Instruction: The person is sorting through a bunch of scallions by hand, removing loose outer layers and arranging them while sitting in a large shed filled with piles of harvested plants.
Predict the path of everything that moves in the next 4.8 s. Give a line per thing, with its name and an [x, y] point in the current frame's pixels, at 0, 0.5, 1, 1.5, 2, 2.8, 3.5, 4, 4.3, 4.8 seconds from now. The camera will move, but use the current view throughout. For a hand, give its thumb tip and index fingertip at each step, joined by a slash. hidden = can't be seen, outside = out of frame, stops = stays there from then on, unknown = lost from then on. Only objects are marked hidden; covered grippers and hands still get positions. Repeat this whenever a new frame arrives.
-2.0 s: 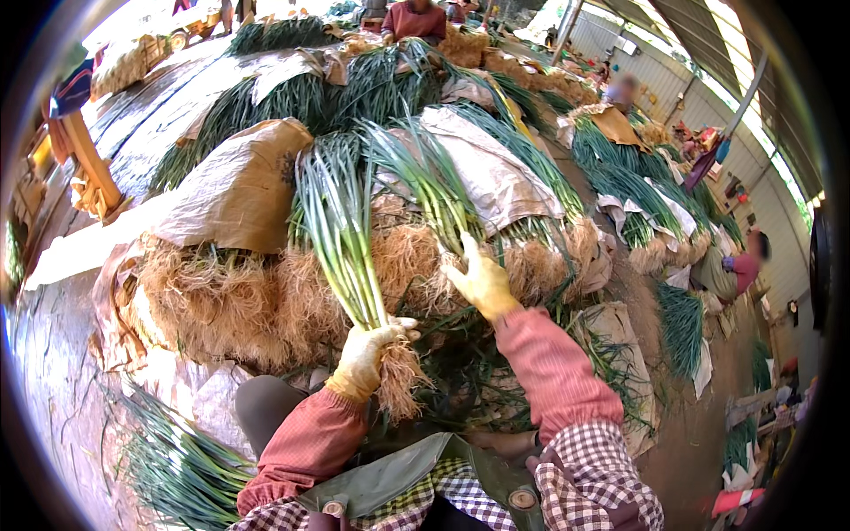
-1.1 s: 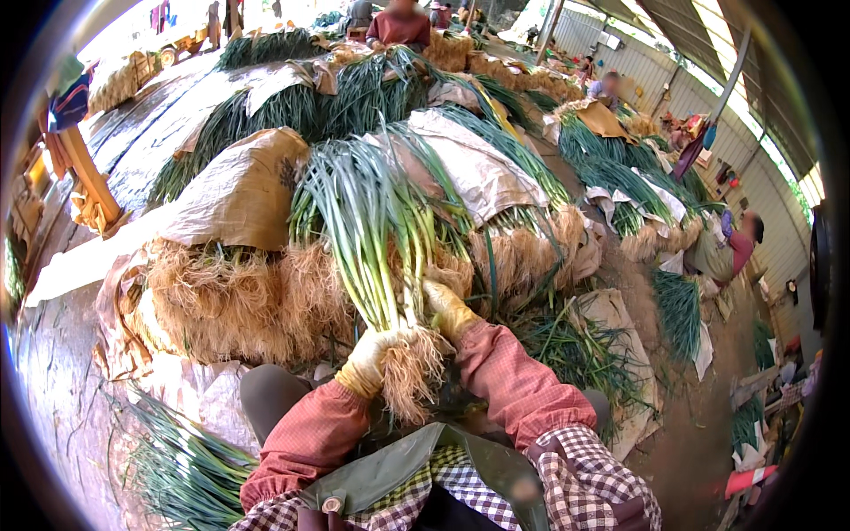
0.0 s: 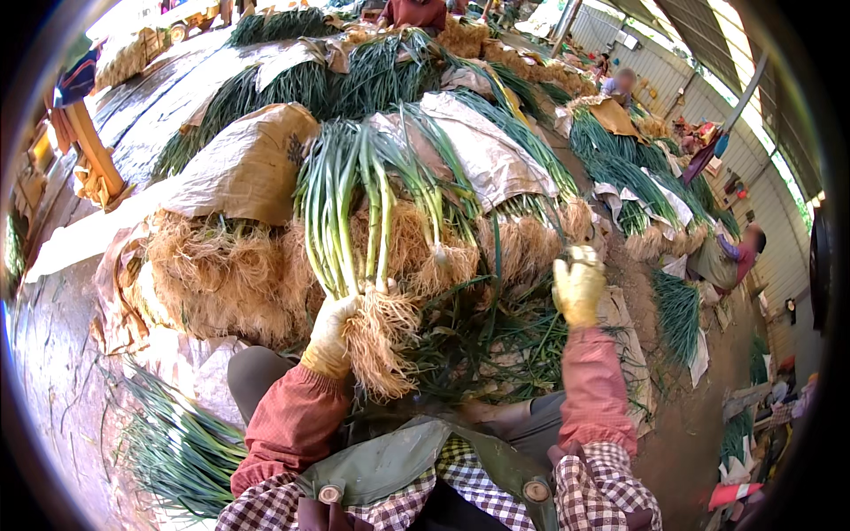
bunch of long scallions: [351, 246] [371, 262] [378, 266] [375, 255] [370, 247] [384, 262] [371, 250] [382, 247] [373, 261] [341, 251]
left hand: [366, 301]/[375, 282] [381, 329]/[390, 313] [398, 335]/[405, 318] [390, 325]/[395, 311] [388, 322]/[395, 309] [405, 318]/[410, 305] [408, 321]/[398, 304] [416, 317]/[418, 311] [402, 322]/[407, 312] [376, 303]/[386, 291]
right hand: [558, 255]/[564, 250] [410, 246]/[395, 249] [401, 270]/[388, 275] [412, 349]/[405, 336] [438, 253]/[413, 257] [415, 331]/[411, 331] [407, 312]/[404, 308] [453, 311]/[452, 308] [465, 262]/[459, 269] [467, 290]/[465, 295]

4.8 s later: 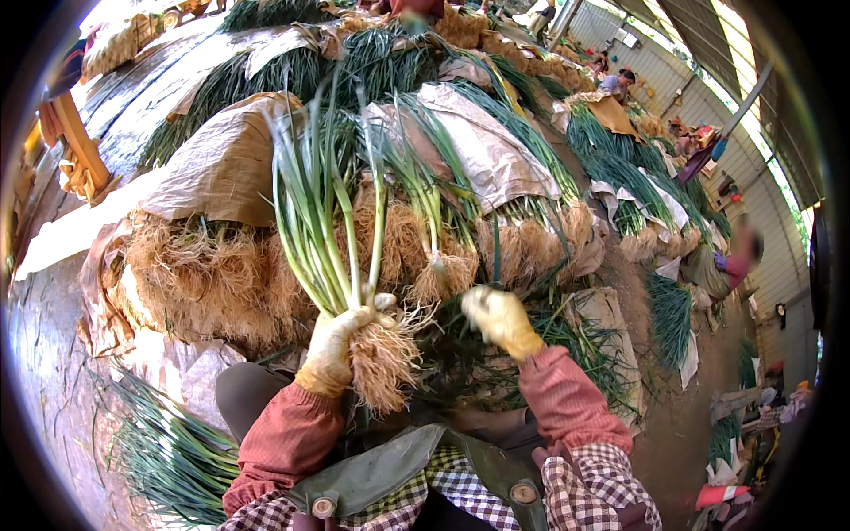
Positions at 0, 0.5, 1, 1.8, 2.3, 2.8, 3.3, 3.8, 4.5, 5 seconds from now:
bunch of long scallions: [335, 259] [344, 259] [360, 261] [374, 272] [382, 266] [377, 260] [363, 264] [365, 272] [382, 270] [389, 274]
left hand: [373, 318]/[383, 303] [385, 318]/[387, 304] [395, 316]/[401, 309] [401, 334]/[403, 310] [403, 312]/[408, 306] [398, 310]/[400, 301] [392, 324]/[400, 311] [383, 341]/[401, 328] [405, 322]/[414, 325] [407, 330]/[415, 321]
right hand: [469, 301]/[466, 305] [421, 247]/[426, 250] [422, 301]/[414, 309] [422, 355]/[429, 339] [414, 330]/[418, 324] [419, 272]/[406, 282] [394, 269]/[397, 271] [416, 280]/[401, 296] [412, 355]/[415, 356] [437, 355]/[440, 355]

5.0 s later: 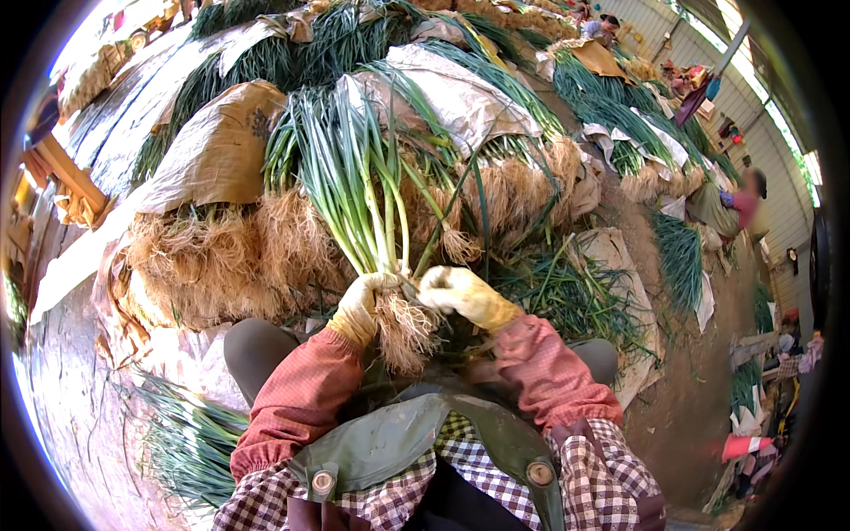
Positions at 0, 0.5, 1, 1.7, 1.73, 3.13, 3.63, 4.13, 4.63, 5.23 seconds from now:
bunch of long scallions: [369, 226] [371, 229] [363, 228] [348, 226] [352, 226] [384, 228] [538, 197] [531, 233] [532, 235] [528, 253]
left hand: [395, 280]/[404, 271] [402, 263]/[414, 271] [394, 264]/[400, 269] [381, 278]/[388, 273] [385, 279]/[393, 274] [413, 300]/[424, 273] [444, 275]/[457, 291] [417, 249]/[411, 243] [490, 248]/[491, 241] [430, 253]/[421, 234]
right hand: [426, 301]/[429, 300] [406, 292]/[420, 280] [483, 264]/[474, 280] [385, 255]/[391, 254] [397, 241]/[404, 240] [453, 224]/[417, 227] [569, 152]/[541, 131] [551, 209]/[536, 189] [551, 219]/[530, 196] [553, 228]/[544, 222]

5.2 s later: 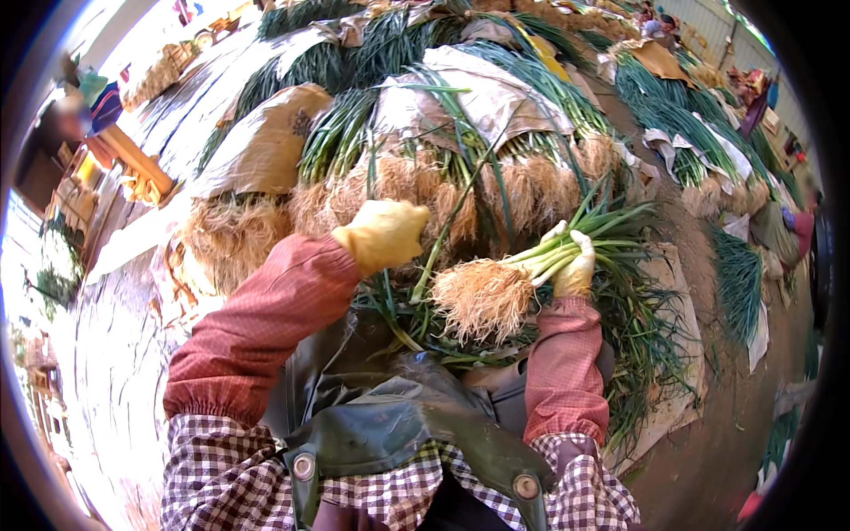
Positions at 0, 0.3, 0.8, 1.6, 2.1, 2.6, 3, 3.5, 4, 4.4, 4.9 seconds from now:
bunch of long scallions: [547, 256] hidden hidden [477, 249] [482, 231] [477, 247] [321, 192] [88, 403] [263, 438] hidden hidden
left hand: [418, 244]/[414, 226] [538, 358]/[554, 322] [525, 406]/[546, 335] [446, 304]/[451, 298] [447, 278]/[448, 276] [439, 291]/[435, 271] [246, 191]/[257, 176] [107, 413]/[99, 416] [308, 442]/[316, 441] [239, 365]/[232, 360] [332, 174]/[311, 175]
right hand: [576, 231]/[567, 224] [577, 231]/[567, 229] [574, 241]/[560, 232] [596, 226]/[575, 212] [518, 262]/[512, 257] [496, 257]/[503, 254] [589, 300]/[596, 298] [566, 275]/[569, 278] [511, 257]/[517, 257] [360, 161]/[365, 153] [341, 167]/[355, 177]

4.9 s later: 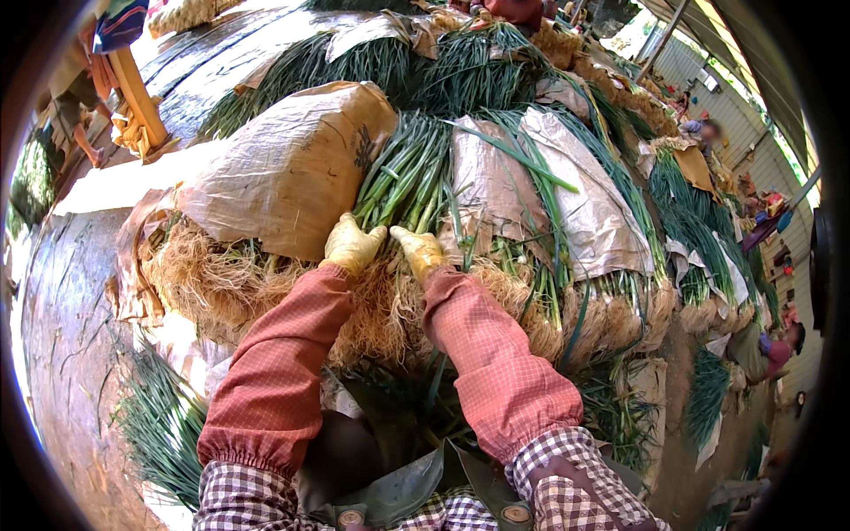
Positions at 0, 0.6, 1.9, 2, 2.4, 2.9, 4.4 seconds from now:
large bunch of untrimmed scallions: [401, 199] [552, 213] [563, 264] stops
small bunch of scallions: hidden hidden [490, 289] [460, 294] [438, 295] [464, 295] [486, 327]
left hand: [379, 231]/[346, 219] [563, 239]/[538, 217] [503, 346]/[505, 334] [483, 334]/[489, 333] [458, 311]/[463, 316] [476, 332]/[490, 337] [483, 368]/[488, 377]
right hand: [395, 228]/[403, 240] [570, 225]/[555, 233] [486, 333]/[481, 315] [474, 341]/[474, 335] [580, 371]/[569, 363] [506, 293]/[504, 292] [510, 391]/[507, 372]

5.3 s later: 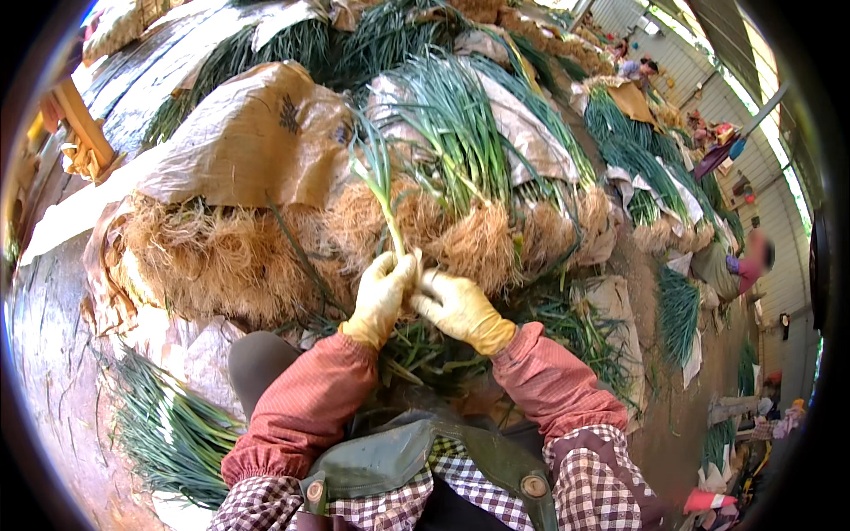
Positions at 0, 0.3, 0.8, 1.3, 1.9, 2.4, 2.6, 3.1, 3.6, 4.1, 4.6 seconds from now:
large bunch of untrimmed scallions: [467, 159] [467, 159] [467, 159] [467, 159] [467, 159] [467, 159] [467, 159] [467, 159] [467, 159] [504, 166] [482, 174]
small bunch of scallions: [393, 228] [405, 228] [399, 234] [398, 246] [409, 248] [390, 244] [396, 251] [395, 245] [416, 243] [407, 238] [400, 245]
left hand: [408, 255]/[414, 262] [432, 272]/[429, 285] [422, 269]/[430, 266] [411, 266]/[424, 294] [428, 302]/[424, 300] [433, 291]/[432, 285] [424, 290]/[420, 306] [417, 276]/[415, 263] [432, 279]/[436, 273] [433, 290]/[423, 286] [426, 295]/[422, 289]
right hand: [421, 284]/[424, 268] [481, 203]/[491, 200] [437, 255]/[421, 251] [442, 240]/[451, 225] [420, 240]/[434, 242] [584, 275]/[573, 275] [523, 272]/[526, 269] [433, 240]/[433, 248] [512, 239]/[501, 245] [535, 176]/[538, 175] [420, 258]/[428, 256]

